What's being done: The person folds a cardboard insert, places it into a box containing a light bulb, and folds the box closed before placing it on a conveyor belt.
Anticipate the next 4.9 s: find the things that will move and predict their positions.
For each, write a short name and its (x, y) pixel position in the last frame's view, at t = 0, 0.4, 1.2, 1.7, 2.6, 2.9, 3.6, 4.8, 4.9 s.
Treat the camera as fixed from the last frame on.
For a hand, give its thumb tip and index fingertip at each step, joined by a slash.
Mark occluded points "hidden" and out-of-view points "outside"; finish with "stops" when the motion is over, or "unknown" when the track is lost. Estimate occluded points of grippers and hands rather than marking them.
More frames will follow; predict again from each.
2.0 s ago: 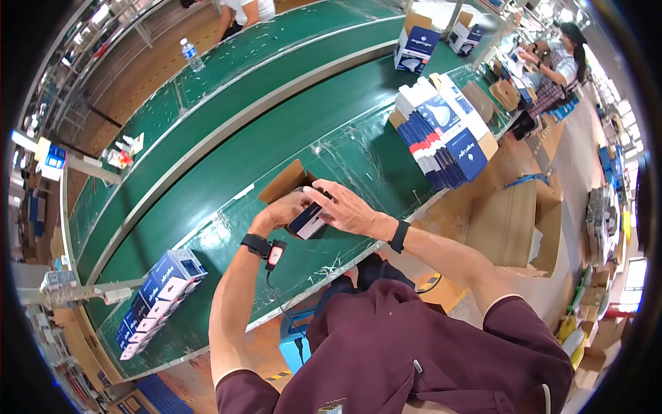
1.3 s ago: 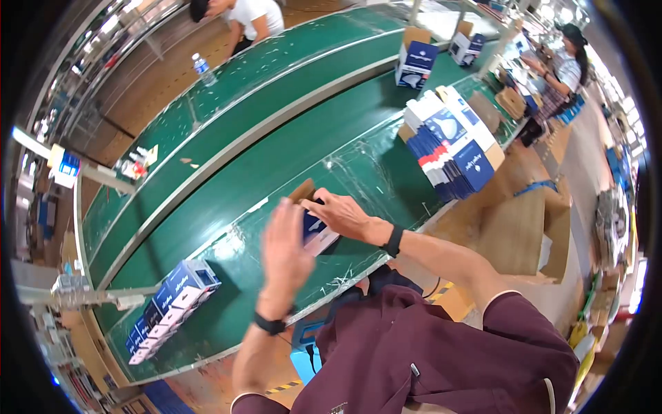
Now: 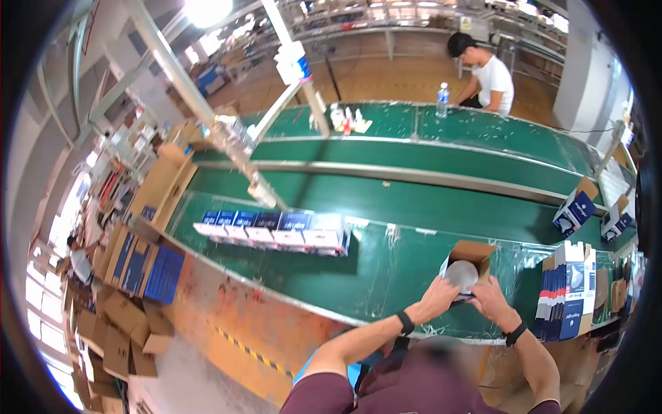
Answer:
blue and white light bulb box: (465, 271) (467, 278) (463, 287) (461, 287) (461, 288) (456, 289) (457, 284) (453, 290) (453, 282)
left hand: (456, 296)/(454, 293) (454, 301)/(455, 297) (451, 310)/(460, 300) (450, 307)/(467, 296) (440, 303)/(445, 284) (431, 296)/(452, 292) (448, 294)/(440, 276) (448, 286)/(445, 277) (447, 274)/(443, 266)
right hand: (468, 302)/(469, 293) (469, 308)/(473, 303) (471, 282)/(478, 266) (499, 264)/(482, 264) (466, 303)/(462, 297) (471, 308)/(465, 299) (465, 296)/(476, 279) (469, 290)/(472, 284) (463, 280)/(465, 271)

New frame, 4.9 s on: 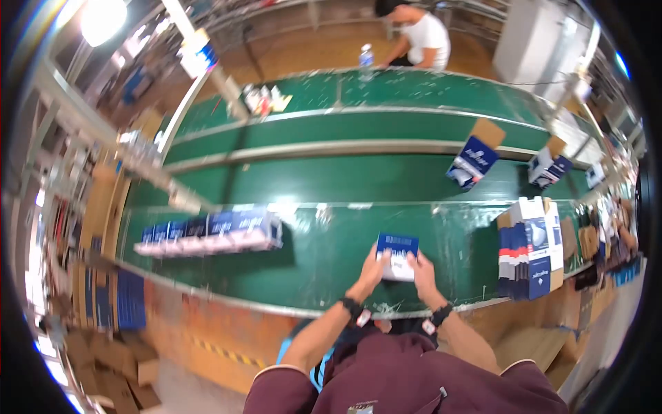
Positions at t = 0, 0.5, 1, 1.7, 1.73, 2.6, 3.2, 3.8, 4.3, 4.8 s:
blue and white light bulb box: (397, 258) (306, 225) (282, 224) stops
blue and white light bulb box: (475, 157) (475, 157) (466, 159) (430, 256) (428, 256) (415, 257) (423, 259) (416, 256) (416, 257) (419, 262)
left hand: (388, 252)/(384, 242) (317, 228)/(306, 213) (318, 210)/(299, 194) (402, 273)/(404, 259) (405, 270)/(406, 258) (419, 264)/(420, 264) (387, 209)/(390, 203) (412, 280)/(416, 250) (409, 288)/(408, 279) (408, 288)/(404, 284)
right hand: (407, 256)/(409, 245) (371, 223)/(376, 209) (472, 163)/(473, 162) (463, 224)/(453, 215) (462, 231)/(455, 216) (424, 271)/(431, 246) (430, 266)/(433, 245) (415, 282)/(423, 253) (422, 290)/(426, 283) (453, 262)/(456, 249)

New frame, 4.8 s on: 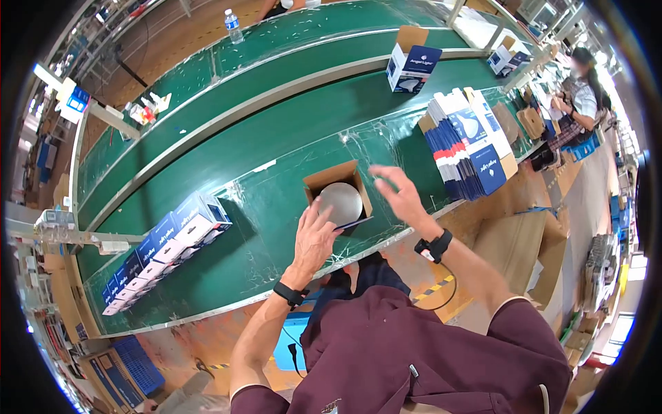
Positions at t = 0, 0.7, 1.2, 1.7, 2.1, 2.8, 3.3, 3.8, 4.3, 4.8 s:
blue and white light bulb box: (339, 199) (338, 208) (334, 212) (337, 217) (336, 222) (336, 214) (298, 196) (223, 208) (205, 222) (205, 222)
blue and white light bulb box: (413, 63) (413, 63) (413, 63) (413, 63) (413, 63) (413, 63) (413, 63) (413, 63) (327, 52) (381, 122)
left hand: (339, 231)/(333, 229) (342, 235)/(351, 208) (340, 238)/(346, 215) (328, 241)/(324, 221) (336, 243)/(335, 219) (324, 217)/(318, 214) (281, 195)/(284, 193) (177, 233)/(174, 234) (210, 190)/(203, 183) (360, 129)/(343, 95)
right hand: (375, 186)/(374, 171) (366, 179)/(356, 177) (345, 223)/(328, 202) (350, 227)/(341, 222) (372, 237)/(354, 225) (348, 208)/(352, 193) (305, 190)/(304, 178) (224, 205)/(225, 197) (315, 83)/(318, 52) (405, 118)/(399, 119)

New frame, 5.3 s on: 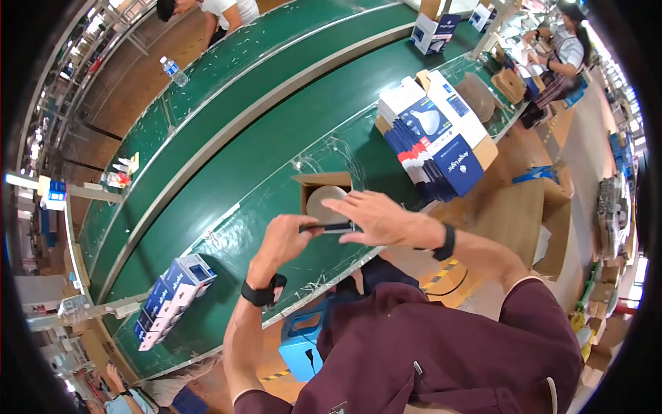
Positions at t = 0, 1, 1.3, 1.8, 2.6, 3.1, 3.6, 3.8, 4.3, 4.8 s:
blue and white light bulb box: (327, 203) (330, 194) (330, 199) (335, 194) (304, 205) (308, 212) (303, 220) (309, 224) (317, 234) (320, 246)
left hand: (319, 229)/(317, 227) (339, 224)/(340, 224) (296, 220)/(298, 213) (330, 244)/(311, 215) (309, 257)/(311, 246) (306, 265)/(316, 259) (311, 269)/(319, 252) (317, 268)/(324, 253) (313, 270)/(319, 252) (309, 271)/(294, 254)
right hand: (344, 235)/(327, 201) (341, 228)/(335, 188) (338, 221)/(331, 199) (322, 233)/(319, 207) (330, 249)/(337, 241) (340, 230)/(340, 197) (315, 240)/(322, 212) (336, 212)/(330, 202) (317, 270)/(301, 244) (327, 263)/(318, 258)

